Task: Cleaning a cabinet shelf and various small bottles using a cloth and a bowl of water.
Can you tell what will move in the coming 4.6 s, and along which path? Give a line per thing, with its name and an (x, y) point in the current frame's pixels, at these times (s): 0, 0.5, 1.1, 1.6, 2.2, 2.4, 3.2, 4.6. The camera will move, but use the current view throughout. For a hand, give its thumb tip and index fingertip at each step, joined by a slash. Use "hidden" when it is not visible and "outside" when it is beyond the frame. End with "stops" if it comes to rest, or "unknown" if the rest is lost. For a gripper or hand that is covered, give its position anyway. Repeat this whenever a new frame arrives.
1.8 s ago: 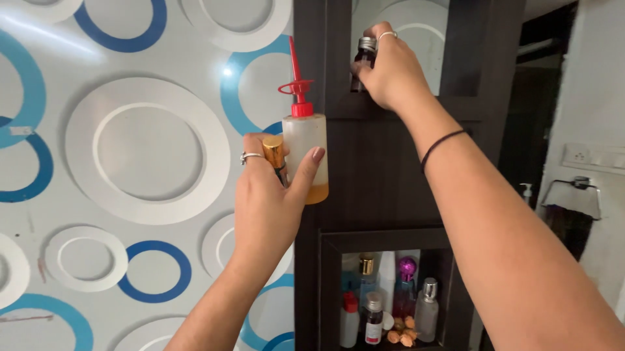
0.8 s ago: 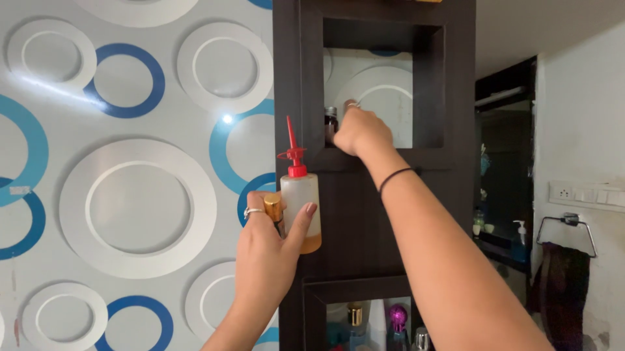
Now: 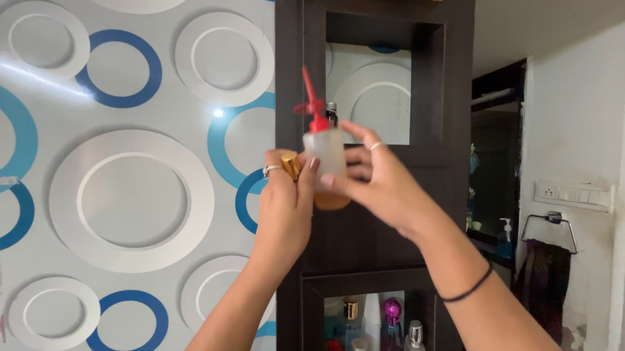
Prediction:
squeeze bottle with red nozzle: (326, 161) (357, 106) (352, 110) stops
slim green vial with gold cap: (292, 171) (292, 158) (288, 155) (308, 160) (386, 113) (378, 121) (367, 121) (372, 134)
left hand: (311, 162)/(298, 164) (310, 147)/(298, 155) (294, 155)/(287, 153) (303, 144)/(298, 139) (320, 156)/(304, 132) (322, 160)/(312, 139) (320, 164)/(312, 145) (281, 261)/(261, 226)
right hand: (324, 180)/(344, 126) (345, 120)/(382, 76) (332, 130)/(381, 86) (317, 165)/(313, 142) (381, 115)/(390, 102) (373, 125)/(383, 112) (366, 140)/(377, 130) (315, 264)/(322, 250)

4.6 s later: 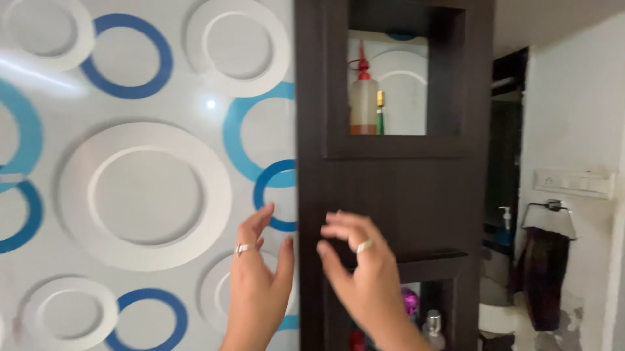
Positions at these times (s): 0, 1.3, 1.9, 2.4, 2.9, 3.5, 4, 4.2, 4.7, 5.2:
left hand: (288, 242)/(268, 208) outside outside outside outside outside outside outside outside outside
right hand: (323, 244)/(330, 230) outside outside outside outside outside outside outside outside outside

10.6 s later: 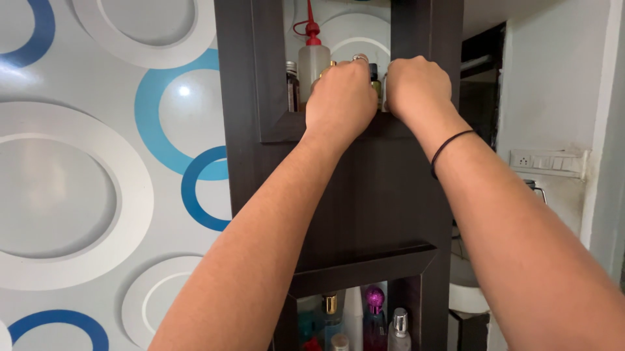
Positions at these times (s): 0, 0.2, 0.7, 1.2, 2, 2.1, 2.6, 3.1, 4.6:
small white tube: (385, 93) (385, 92) (388, 105) stops
left hand: (361, 86)/(358, 71) (360, 87)/(356, 72) (362, 156)/(368, 126) (269, 323)/(258, 295) outside outside outside outside outside
right hand: (399, 96)/(397, 84) (399, 97)/(397, 85) (377, 146)/(384, 138) (286, 334)/(293, 299) outside outside outside outside outside

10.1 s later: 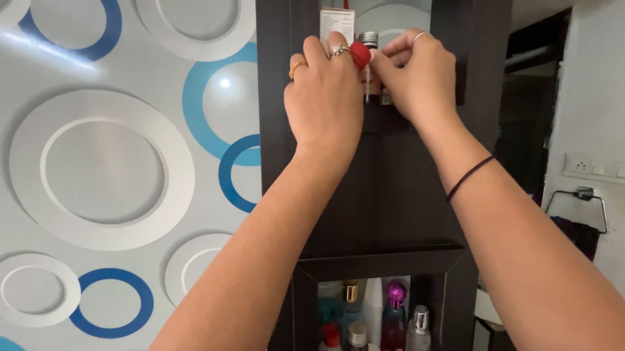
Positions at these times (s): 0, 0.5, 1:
clear bottle with red cap: (356, 60) (369, 48) (384, 53)
left hand: (347, 72)/(329, 52) (398, 52)/(350, 39) (396, 41)/(373, 36)
right hand: (371, 54)/(387, 56) (392, 55)/(401, 51) (388, 76)/(392, 45)

